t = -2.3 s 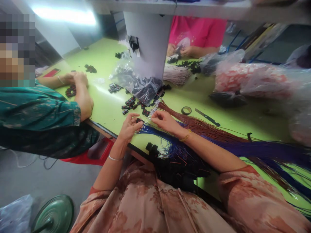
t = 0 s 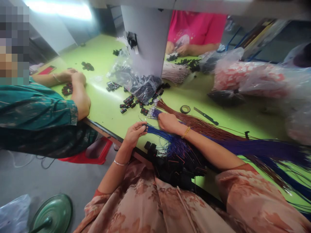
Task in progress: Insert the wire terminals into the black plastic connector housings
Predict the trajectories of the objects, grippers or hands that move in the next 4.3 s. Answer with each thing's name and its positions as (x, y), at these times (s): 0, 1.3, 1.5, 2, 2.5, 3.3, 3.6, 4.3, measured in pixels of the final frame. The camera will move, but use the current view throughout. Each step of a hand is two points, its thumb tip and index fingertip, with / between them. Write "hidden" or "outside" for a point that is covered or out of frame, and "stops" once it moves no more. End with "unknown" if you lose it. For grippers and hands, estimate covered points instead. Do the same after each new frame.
black plastic connector housing: (146, 128) (149, 125) (149, 125) (151, 125) (150, 123) (152, 121) stops
blue wire with terminal: (156, 131) hidden hidden hidden (162, 127) (163, 125) hidden hidden
purple wire with terminal: (158, 116) (154, 124) (154, 124) (154, 125) (162, 125) (163, 123) hidden hidden
brown wire with terminal: hidden hidden hidden hidden (166, 106) (150, 108) (154, 115) (156, 122)
left hand: (147, 127)/(147, 123) (149, 124)/(149, 120) (150, 124)/(149, 120) (153, 124)/(150, 122) (151, 122)/(149, 120) (152, 121)/(151, 119) stops
right hand: (159, 120)/(160, 119) (154, 125)/(156, 127) (154, 126)/(155, 127) (154, 128)/(155, 129) (168, 107)/(168, 108) (152, 110)/(152, 112) (155, 115)/(155, 118) (156, 123)/(157, 125)

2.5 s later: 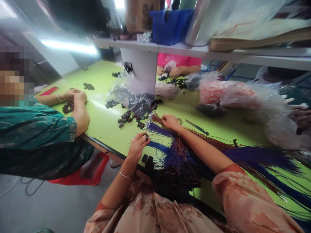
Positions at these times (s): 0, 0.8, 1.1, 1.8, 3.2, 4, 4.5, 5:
black plastic connector housing: hidden hidden hidden hidden (122, 125) (137, 133) (139, 134) (140, 135)
brown wire with terminal: (161, 120) (146, 123) (149, 129) (152, 134) hidden hidden hidden hidden
blue wire with terminal: hidden hidden hidden hidden (149, 133) (142, 130) (145, 134) (145, 136)
left hand: (147, 135)/(146, 134) (149, 134)/(147, 132) (148, 135)/(147, 132) (149, 136)/(148, 133) (121, 127)/(123, 126) (137, 134)/(134, 130) (138, 133)/(137, 129) (140, 134)/(140, 130)
right hand: (162, 120)/(162, 122) (148, 124)/(148, 126) (150, 129)/(151, 131) (152, 136)/(153, 138) (150, 135)/(150, 136) (142, 130)/(144, 131) (147, 135)/(147, 136) (146, 137)/(146, 138)

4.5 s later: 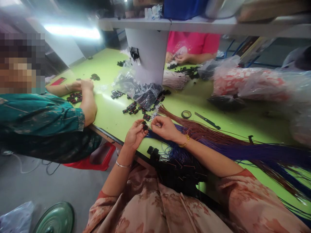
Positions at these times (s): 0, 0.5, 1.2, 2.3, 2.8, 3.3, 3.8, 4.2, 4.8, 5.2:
black plastic connector housing: (145, 126) (146, 127) (147, 133) (149, 129) (149, 129) (152, 130) (153, 129) stops
blue wire with terminal: (151, 126) (151, 128) (150, 133) hidden hidden hidden (162, 134) (162, 133) hidden hidden
purple wire with terminal: hidden hidden hidden (154, 127) (155, 129) (155, 129) (162, 131) (162, 131) hidden hidden
brown wire with terminal: hidden hidden hidden hidden hidden hidden (163, 112) (165, 113) (158, 122) (158, 125)
left hand: (144, 125)/(143, 120) (145, 126)/(145, 122) (148, 131)/(148, 128) (149, 128)/(149, 124) (149, 128)/(149, 124) (154, 129)/(151, 126) (154, 128)/(153, 125) (153, 128)/(152, 125) stops
right hand: (153, 127)/(153, 128) (152, 129)/(152, 130) (151, 133)/(152, 135) (155, 128)/(156, 129) (156, 130)/(158, 131) (156, 130)/(157, 132) (164, 115)/(163, 117) (166, 114)/(167, 113) (160, 123)/(160, 126) (160, 125)/(162, 129)

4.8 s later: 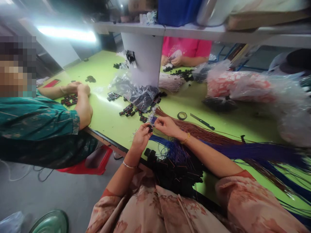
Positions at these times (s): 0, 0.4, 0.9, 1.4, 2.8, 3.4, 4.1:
black plastic connector housing: hidden hidden hidden hidden (138, 117) (145, 126) (147, 129)
left hand: (150, 128)/(149, 124) (150, 128)/(149, 125) (152, 130)/(150, 126) (170, 147)/(176, 142) (139, 122)/(138, 116) (145, 127)/(144, 122) (148, 129)/(146, 124)
right hand: (156, 125)/(157, 128) (156, 127)/(158, 130) (155, 129)/(156, 132) (157, 124)/(159, 128) (152, 126)/(152, 127) (151, 128)/(154, 131) (151, 130)/(154, 133)

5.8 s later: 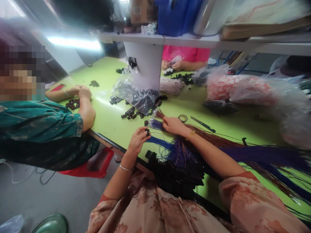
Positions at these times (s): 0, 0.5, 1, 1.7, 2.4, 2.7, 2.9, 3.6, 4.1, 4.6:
purple wire with terminal: (162, 123) (153, 121) (154, 128) (154, 130) (155, 132) (161, 132) (160, 132) (161, 133) (161, 132) hidden
brown wire with terminal: hidden hidden hidden hidden hidden (162, 116) (162, 116) (161, 116) (158, 114) (156, 127)
left hand: (148, 132)/(147, 128) (149, 131)/(147, 127) (149, 130)/(148, 126) (150, 131)/(148, 127) (154, 133)/(151, 129) (152, 130)/(149, 127) stops
right hand: (164, 123)/(164, 124) (154, 121)/(154, 123) (154, 130)/(157, 133) (154, 130)/(159, 134) (155, 132)/(157, 135) (163, 118)/(164, 120) (164, 121)/(164, 118) (164, 121)/(164, 119) (159, 115)/(158, 117) (156, 128)/(159, 131)

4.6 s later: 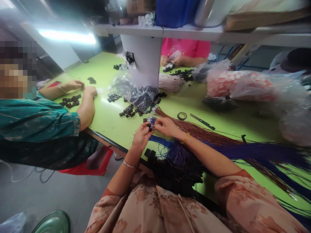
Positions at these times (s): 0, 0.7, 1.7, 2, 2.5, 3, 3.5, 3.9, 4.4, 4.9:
black plastic connector housing: (145, 120) (145, 120) hidden hidden (135, 117) (133, 125) (144, 126) (144, 127) (145, 130) (144, 130)
blue wire with terminal: hidden hidden hidden (150, 131) (150, 126) (146, 123) (148, 126) (149, 127) (148, 130) (156, 134)
left hand: (150, 127)/(148, 124) (152, 129)/(150, 125) (156, 128)/(159, 124) (144, 121)/(145, 120) (137, 120)/(136, 115) (134, 127)/(134, 124) (144, 126)/(145, 121) (144, 127)/(145, 121) (147, 130)/(146, 125) (145, 130)/(146, 125)

